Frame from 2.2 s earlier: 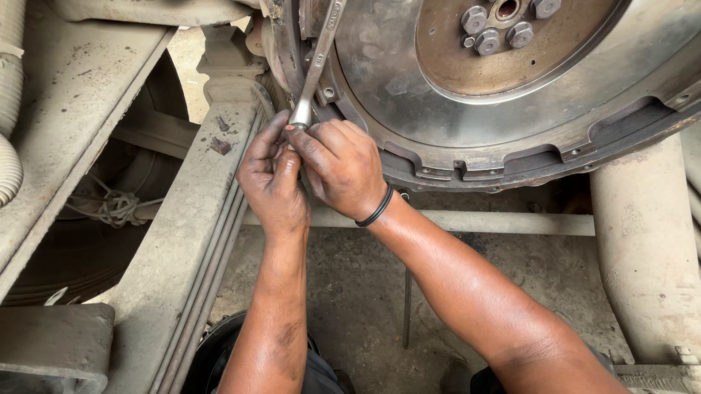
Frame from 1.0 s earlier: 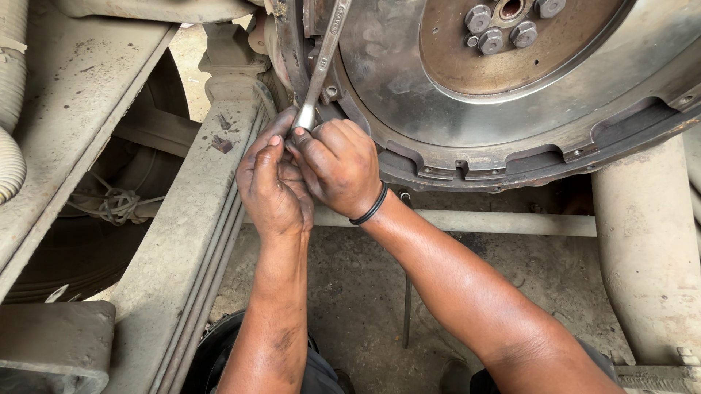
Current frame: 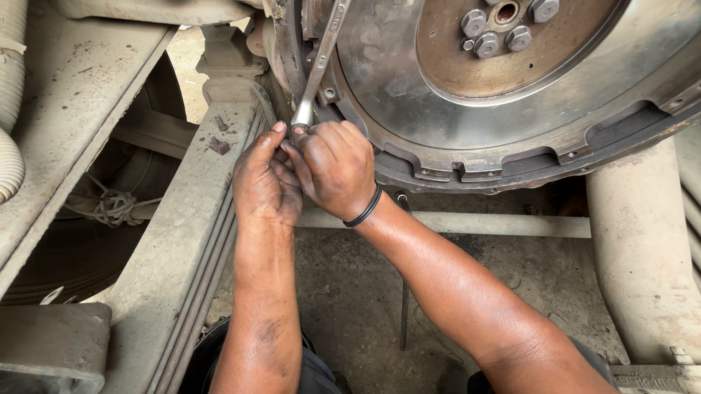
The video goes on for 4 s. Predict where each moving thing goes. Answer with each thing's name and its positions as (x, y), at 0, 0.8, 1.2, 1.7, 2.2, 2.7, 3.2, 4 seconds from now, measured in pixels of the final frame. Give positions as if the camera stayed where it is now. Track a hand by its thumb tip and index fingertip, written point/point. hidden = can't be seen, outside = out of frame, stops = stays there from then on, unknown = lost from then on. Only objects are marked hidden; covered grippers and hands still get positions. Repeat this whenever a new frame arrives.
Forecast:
left hand: (277, 127)/(278, 131) (274, 121)/(286, 124) (266, 112)/(296, 118) (286, 125)/(298, 113) (278, 121)/(299, 109) (272, 117)/(298, 115) (263, 113)/(295, 112) (262, 112)/(295, 111)
right hand: (285, 146)/(300, 142) (289, 133)/(309, 139) (302, 118)/(288, 143) (319, 124)/(298, 137) (305, 128)/(292, 146) (318, 123)/(287, 142) (307, 127)/(293, 141) (310, 122)/(289, 147)

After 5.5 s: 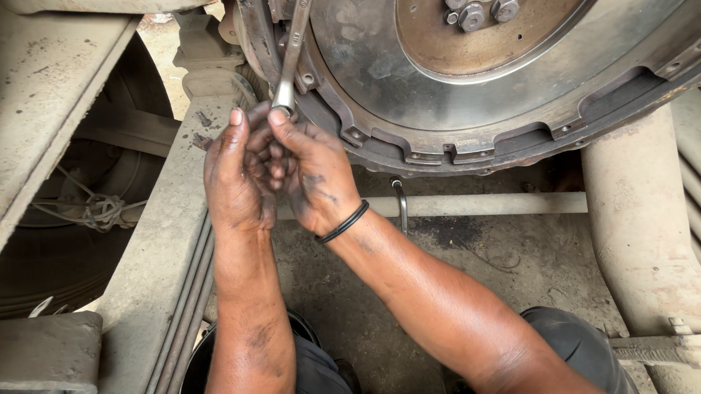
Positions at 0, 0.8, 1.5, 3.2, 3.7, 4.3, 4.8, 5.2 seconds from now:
left hand: (235, 111)/(272, 109) (228, 107)/(261, 109) (231, 106)/(262, 109) (287, 167)/(301, 178) (258, 344)/(255, 348) (291, 347)/(287, 356) (258, 362)/(261, 363) (198, 369)/(194, 362)
right hand: (284, 113)/(275, 130) (295, 113)/(272, 129) (292, 114)/(274, 129) (366, 214)/(372, 220) (378, 231)/(379, 226) (381, 258)/(387, 240) (365, 269)/(379, 245) (366, 274)/(379, 249)

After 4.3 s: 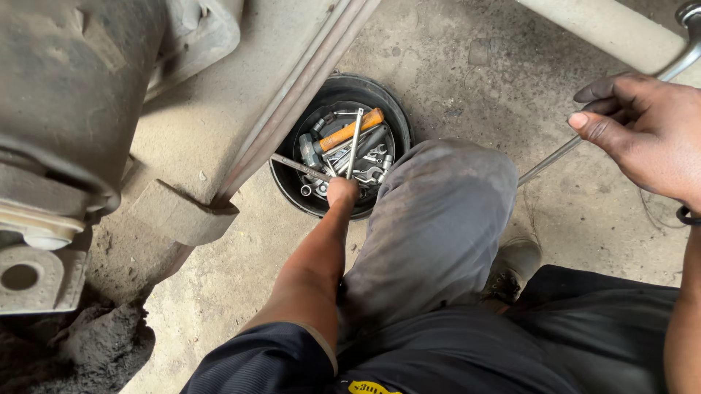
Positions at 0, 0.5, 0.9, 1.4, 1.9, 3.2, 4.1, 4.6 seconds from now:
round black tool tub: (341, 148) (341, 148) (341, 148) (341, 148) (341, 148) (341, 148) (327, 166) (282, 243)
left hand: (353, 181)/(345, 186) (325, 173)/(326, 177) (273, 148)/(270, 141) (273, 147)/(267, 142) (311, 172)/(311, 170) (287, 157)/(275, 163) (360, 189)/(361, 193) (315, 264)/(297, 266)
right hand: (574, 122)/(592, 106) (554, 122)/(586, 105) (545, 131)/(577, 110) (546, 130)/(574, 102) (546, 131)/(569, 103) (546, 126)/(569, 104) (542, 132)/(569, 107) (551, 138)/(565, 108)

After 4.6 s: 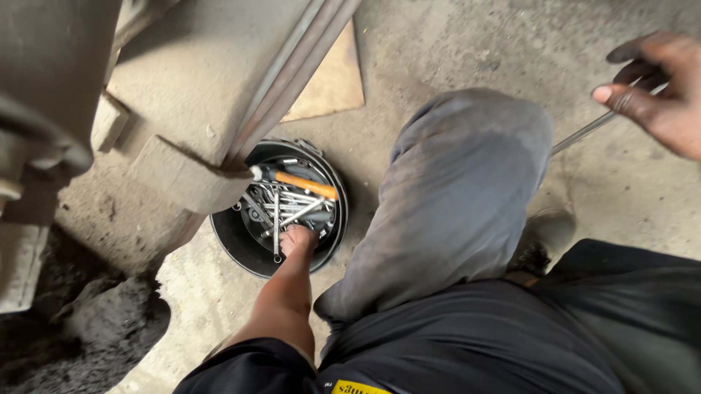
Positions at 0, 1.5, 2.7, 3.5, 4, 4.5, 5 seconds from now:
round black tool tub: (278, 208) (260, 217) hidden hidden hidden hidden hidden
left hand: (313, 229)/(294, 231) (302, 207)/(303, 214) unknown
right hand: (595, 94)/(614, 57) (558, 87)/(590, 57) unknown

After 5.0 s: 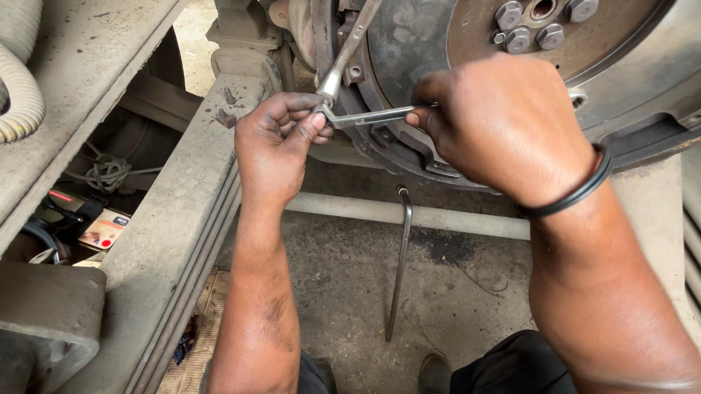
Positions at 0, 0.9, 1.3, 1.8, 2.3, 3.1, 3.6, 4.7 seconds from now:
silver offset ring spanner: (422, 112) (382, 160) (388, 101) (394, 117) (415, 148) (320, 173) (370, 160) (368, 160)
left hand: (323, 113)/(321, 98) (326, 122)/(323, 96) (321, 110)/(319, 98) (318, 110)/(318, 101) (324, 110)/(320, 102) (331, 111)/(331, 89) (306, 105)/(308, 83) (321, 106)/(317, 103)
right hand: (412, 113)/(426, 103) (385, 169)/(405, 188) (392, 101)/(441, 88) (403, 122)/(433, 121) (422, 184)/(437, 165) (305, 213)/(309, 217) (422, 206)/(409, 187) (430, 198)/(419, 215)

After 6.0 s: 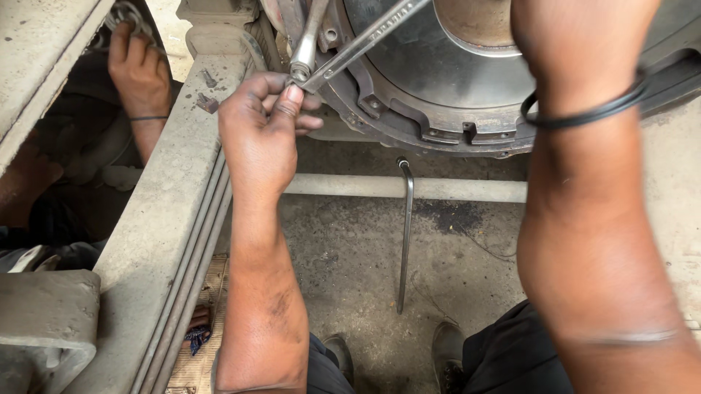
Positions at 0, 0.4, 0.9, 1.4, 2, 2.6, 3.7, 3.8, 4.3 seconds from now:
silver offset ring spanner: (389, 22) (359, 137) (316, 150) (425, 48) (361, 140) (386, 121) (301, 84) (292, 101) (426, 97)
left hand: (294, 87)/(301, 83) (298, 88)/(296, 88) (272, 92)/(275, 71) (300, 87)/(306, 79) (297, 86)/(296, 81) (293, 87)/(296, 75) (305, 89)/(299, 83) (300, 99)/(295, 79) (299, 98)/(304, 90)
right hand: outside (438, 167)/(428, 185) (343, 201)/(346, 191) (551, 13)/(542, 33) (410, 165)/(399, 175) (438, 151)/(434, 152) (280, 206)/(278, 209) (289, 215)/(290, 221) (512, 92)/(509, 99)

